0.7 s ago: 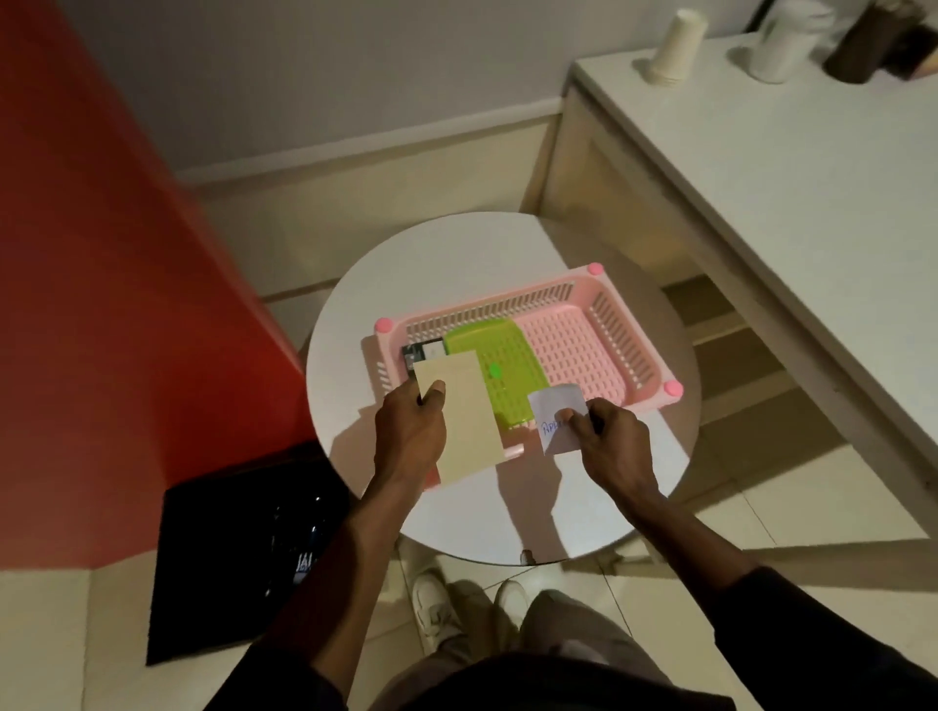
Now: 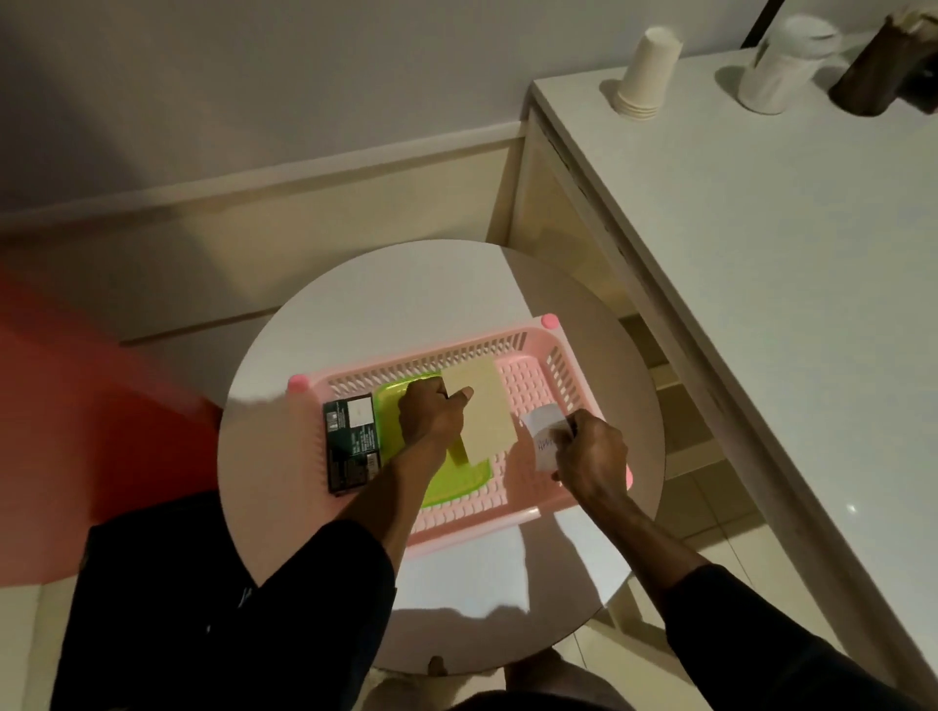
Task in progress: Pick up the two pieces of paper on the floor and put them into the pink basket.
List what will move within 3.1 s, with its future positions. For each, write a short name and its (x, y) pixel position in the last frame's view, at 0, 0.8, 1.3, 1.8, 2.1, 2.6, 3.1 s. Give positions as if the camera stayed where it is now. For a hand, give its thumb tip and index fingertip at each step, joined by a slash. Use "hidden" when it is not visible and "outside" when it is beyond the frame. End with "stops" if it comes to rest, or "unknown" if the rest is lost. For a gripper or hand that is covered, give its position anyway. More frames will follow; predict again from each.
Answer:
pale yellow sheet of paper: (481, 409) (505, 397) stops
small white paper with blue writing: (547, 437) (535, 410) (555, 422) (520, 464) (525, 469) (522, 464) (510, 472)
left hand: (470, 394)/(446, 410) (506, 418)/(483, 384) (521, 431)/(495, 388) (496, 430)/(492, 389) (495, 436)/(491, 390) (494, 433)/(492, 381) (488, 477)/(456, 432)
right hand: (559, 432)/(561, 429) (542, 408)/(560, 374) (553, 427)/(575, 390) (533, 450)/(542, 437) (541, 452)/(552, 435) (529, 454)/(540, 445) (503, 459)/(522, 441)

